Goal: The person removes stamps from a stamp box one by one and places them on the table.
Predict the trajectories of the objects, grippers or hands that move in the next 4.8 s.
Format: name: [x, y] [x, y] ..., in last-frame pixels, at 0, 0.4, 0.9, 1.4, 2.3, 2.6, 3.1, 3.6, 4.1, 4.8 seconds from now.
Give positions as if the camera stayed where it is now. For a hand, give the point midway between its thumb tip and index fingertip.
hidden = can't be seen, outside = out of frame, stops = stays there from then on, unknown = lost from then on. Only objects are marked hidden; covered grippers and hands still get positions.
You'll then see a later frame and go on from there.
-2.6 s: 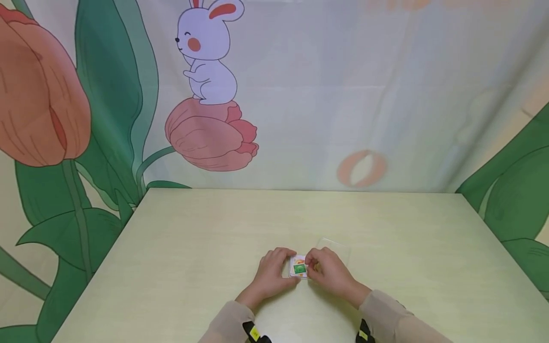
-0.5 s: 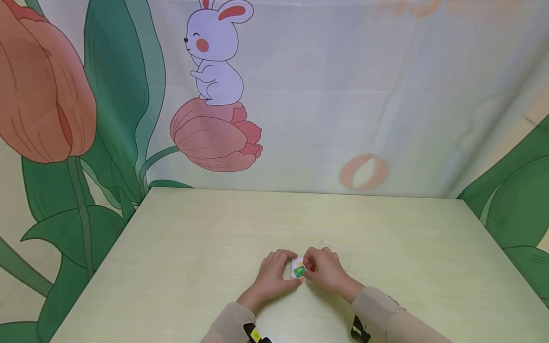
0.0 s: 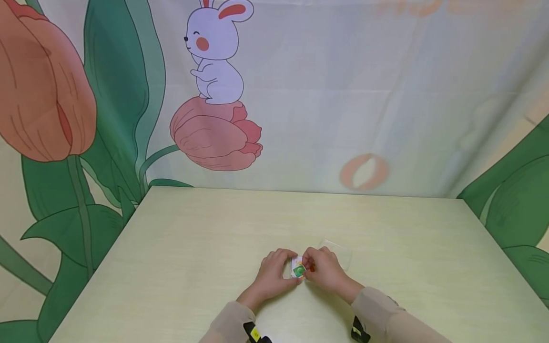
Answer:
green stamp: [299, 271] [299, 271] [297, 270] [297, 270] [314, 265] [323, 266] [339, 268] [351, 272] [359, 277] [355, 280]
right hand: [296, 258] [296, 258] [294, 255] [293, 255] [308, 251] [316, 252] [330, 254] [341, 256] [347, 260] [348, 263]

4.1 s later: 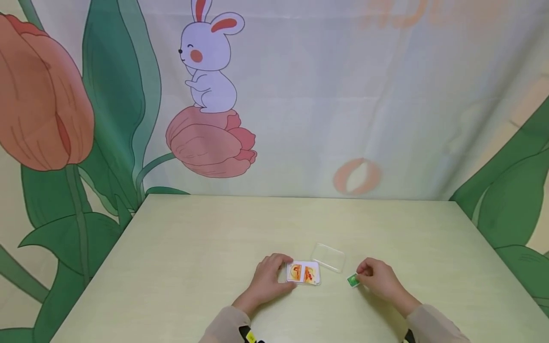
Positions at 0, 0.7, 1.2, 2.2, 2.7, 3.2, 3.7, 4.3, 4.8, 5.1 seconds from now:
right hand: [342, 263] [343, 266] [343, 265] [337, 263] [323, 260] [306, 256] [301, 263] stops

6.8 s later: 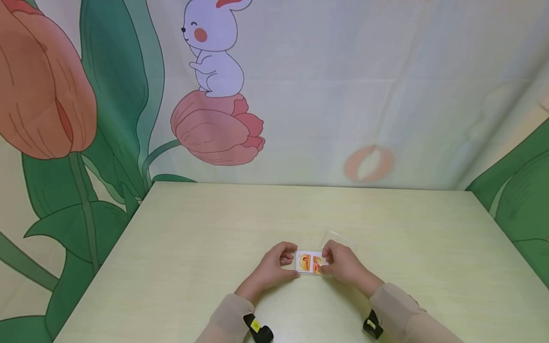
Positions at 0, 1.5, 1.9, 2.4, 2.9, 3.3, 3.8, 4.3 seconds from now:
orange and yellow stamp: [317, 265] [317, 264] [318, 262] [319, 261] [322, 260] [327, 259] [338, 258] [348, 258]
right hand: [311, 253] [310, 248] [311, 248] [311, 246] [315, 245] [320, 244] [330, 243] [339, 244]

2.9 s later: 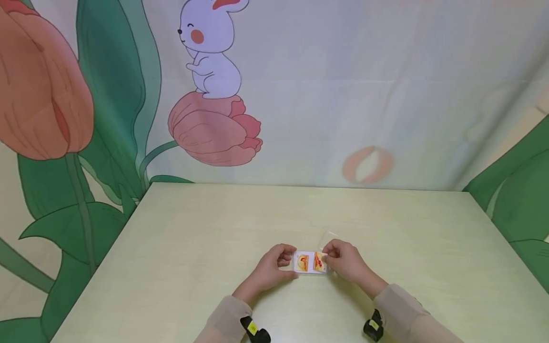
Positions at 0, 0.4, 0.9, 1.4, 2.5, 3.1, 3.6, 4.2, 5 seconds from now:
orange and yellow stamp: [319, 262] [324, 261] [335, 260] [345, 260] [359, 265] stops
right hand: [312, 247] [317, 246] [327, 245] [336, 246] [349, 249] stops

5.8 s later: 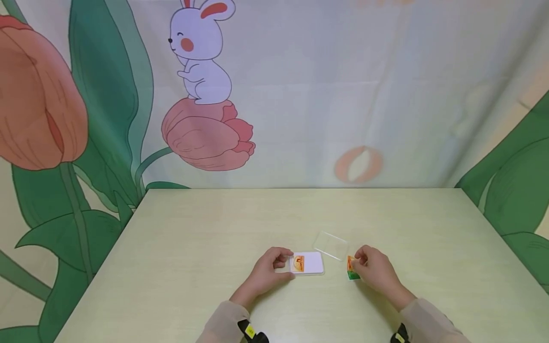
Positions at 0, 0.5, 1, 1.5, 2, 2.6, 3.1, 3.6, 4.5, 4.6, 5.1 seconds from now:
right hand: [339, 252] [335, 251] [332, 251] [330, 253] [327, 252] [323, 252] [318, 253] [316, 255] [310, 255] [309, 254] [304, 253]

